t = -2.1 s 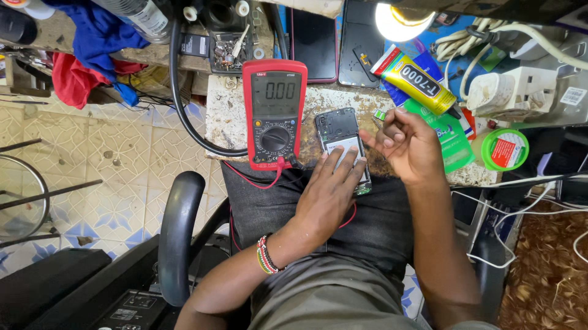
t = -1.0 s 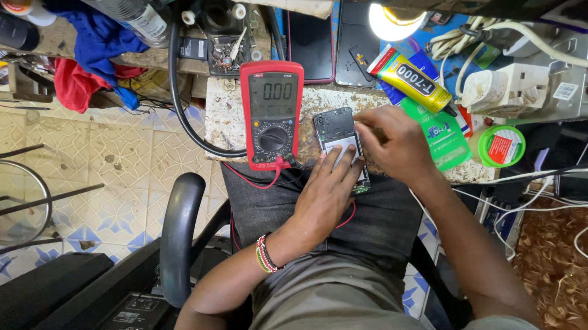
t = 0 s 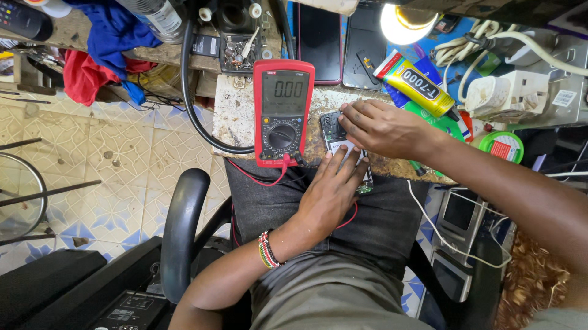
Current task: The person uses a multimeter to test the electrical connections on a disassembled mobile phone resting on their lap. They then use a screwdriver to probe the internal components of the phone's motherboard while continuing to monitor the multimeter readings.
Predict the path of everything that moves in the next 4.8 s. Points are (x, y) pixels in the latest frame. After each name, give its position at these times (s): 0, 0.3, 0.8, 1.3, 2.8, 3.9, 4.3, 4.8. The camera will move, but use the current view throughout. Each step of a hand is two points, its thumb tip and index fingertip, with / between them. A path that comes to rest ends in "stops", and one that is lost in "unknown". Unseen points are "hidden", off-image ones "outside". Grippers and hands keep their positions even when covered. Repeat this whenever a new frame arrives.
opened Nokia smartphone: (345, 151) (345, 151) (346, 151) (345, 151) (347, 153) (356, 262) (349, 269) (347, 270)
black plastic motherboard cover: (331, 127) (331, 127) (331, 127) (331, 127) (341, 124) (368, 231) (360, 248) (354, 260)
left hand: (353, 204)/(367, 166) (354, 203)/(367, 166) (351, 186)/(368, 168) (351, 186)/(368, 167) (340, 198)/(342, 203) (333, 219)/(405, 237) (333, 269)/(333, 236) (333, 261)/(359, 288)
right hand: (348, 141)/(342, 122) (348, 140)/(343, 124) (349, 141)/(343, 123) (351, 140)/(342, 123) (367, 185)/(360, 188) (422, 267)/(423, 259) (380, 278)/(390, 268) (372, 268)/(369, 264)

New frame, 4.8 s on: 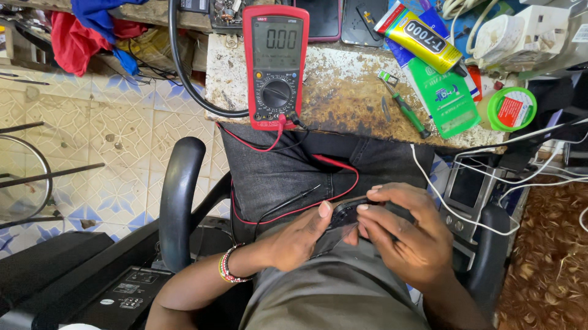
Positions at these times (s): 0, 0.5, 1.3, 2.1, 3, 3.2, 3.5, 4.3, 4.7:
opened Nokia smartphone: (340, 223) (335, 231) (328, 227) (318, 213) (317, 218) (315, 218) (316, 223) stops
green screwdriver: (407, 112) (407, 112) (407, 112) (402, 115) (395, 105) (420, 130) (378, 222) stops
black plastic motherboard cover: (347, 213) (349, 212) (342, 204) (322, 185) (324, 191) (321, 190) (321, 196) stops
left hand: (324, 211)/(354, 245) (326, 218)/(349, 233) (317, 198)/(346, 248) (297, 175)/(352, 193) (305, 179)/(351, 187) (301, 178)/(349, 176) (302, 182)/(352, 179) (305, 187)/(352, 181) (306, 186)/(353, 181)
right hand: (365, 220)/(362, 214) (343, 231)/(360, 208) (338, 228)/(352, 200) (401, 131)/(416, 120) (390, 121)/(407, 98) (425, 152)/(426, 131) (383, 236)/(391, 228) stops

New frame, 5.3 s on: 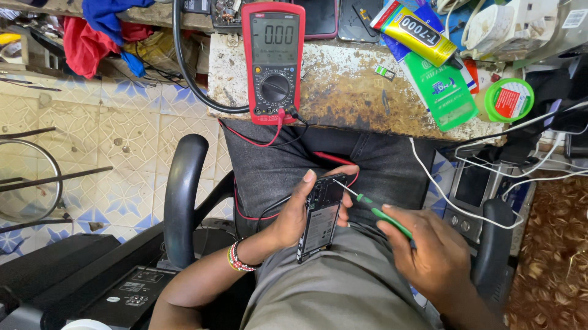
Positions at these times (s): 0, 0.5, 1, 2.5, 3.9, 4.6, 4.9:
opened Nokia smartphone: (321, 218) (322, 221) (320, 217) (318, 200) (337, 119) (351, 70) (343, 129)
green screwdriver: (377, 211) (375, 216) (380, 207) (398, 175) (404, 66) (424, 60) (425, 98)
black plastic motherboard cover: (326, 192) (328, 195) (326, 190) (323, 168) (334, 83) (343, 33) (344, 91)
left hand: (313, 177)/(356, 174) (319, 180)/(360, 179) (313, 175)/(356, 173) (309, 152)/(352, 154) (315, 64)/(359, 68) (320, 13)/(360, 14) (320, 68)/(377, 78)
right hand: (385, 228)/(387, 215) (396, 239)/(377, 233) (397, 227)/(391, 206) (410, 199)/(419, 197) (418, 96)/(407, 68) (426, 89)/(424, 68) (425, 124)/(429, 105)

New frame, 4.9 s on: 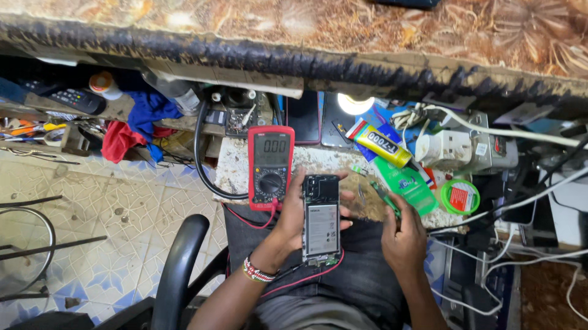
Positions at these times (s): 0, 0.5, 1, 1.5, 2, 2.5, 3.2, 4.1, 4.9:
opened Nokia smartphone: (322, 219) (305, 287) (310, 295) (308, 300) (310, 304) (311, 297) (311, 291) (299, 251) (321, 249)
black plastic motherboard cover: (322, 189) (309, 256) (315, 269) (316, 277) (324, 281) (336, 271) (337, 153) (333, 137) (333, 137)
left hand: (302, 173)/(348, 180) (291, 238)/(340, 246) (297, 256)/(339, 264) (304, 259)/(346, 267) (310, 280)/(321, 258) (306, 252)/(340, 295) (300, 243)/(348, 258) (269, 202)/(334, 209) (325, 261)/(344, 239)
right hand: (390, 215)/(392, 200) (383, 206)/(386, 197) (330, 280)/(335, 263) (323, 293)/(323, 275) (315, 300)/(330, 278) (331, 286)/(330, 275) (350, 162)/(350, 160) (333, 302)/(310, 281) (359, 268)/(365, 274)

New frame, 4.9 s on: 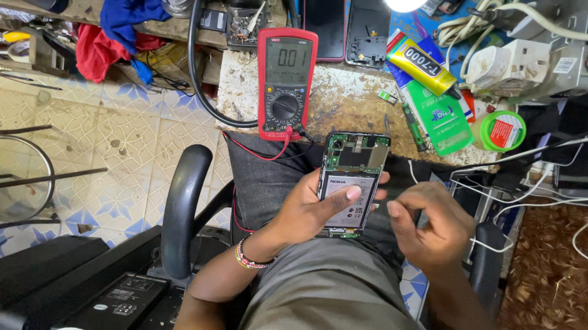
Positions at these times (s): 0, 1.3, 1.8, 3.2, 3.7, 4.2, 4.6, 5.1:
opened Nokia smartphone: (351, 185) (357, 194) (360, 192) (354, 192) (340, 179) (336, 178) (343, 193) (347, 201)
left hand: (358, 198)/(377, 175) (364, 209)/(376, 190) (365, 206)/(366, 208) (367, 202)/(372, 188) (357, 177)/(362, 167) (347, 185)/(363, 168) (350, 214)/(373, 186) (350, 223)/(377, 197)
right hand: (397, 207)/(399, 214) (377, 207)/(379, 185) (374, 198)/(378, 191) (388, 205)/(390, 183) (375, 218)/(366, 214) (347, 226)/(345, 224) (349, 244)/(344, 233) (353, 255)/(351, 250)

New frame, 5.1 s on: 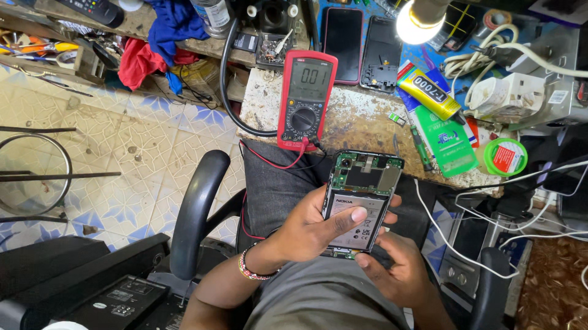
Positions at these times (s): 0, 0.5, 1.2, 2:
opened Nokia smartphone: (359, 205) (361, 207) (361, 207) (372, 207)
left hand: (364, 219)/(389, 201) (364, 223)/(390, 205) (363, 222)/(390, 207) (377, 227)/(390, 212)
right hand: (362, 260)/(360, 257) (361, 262)/(366, 261) (362, 263)/(361, 259) (388, 220)/(389, 215)

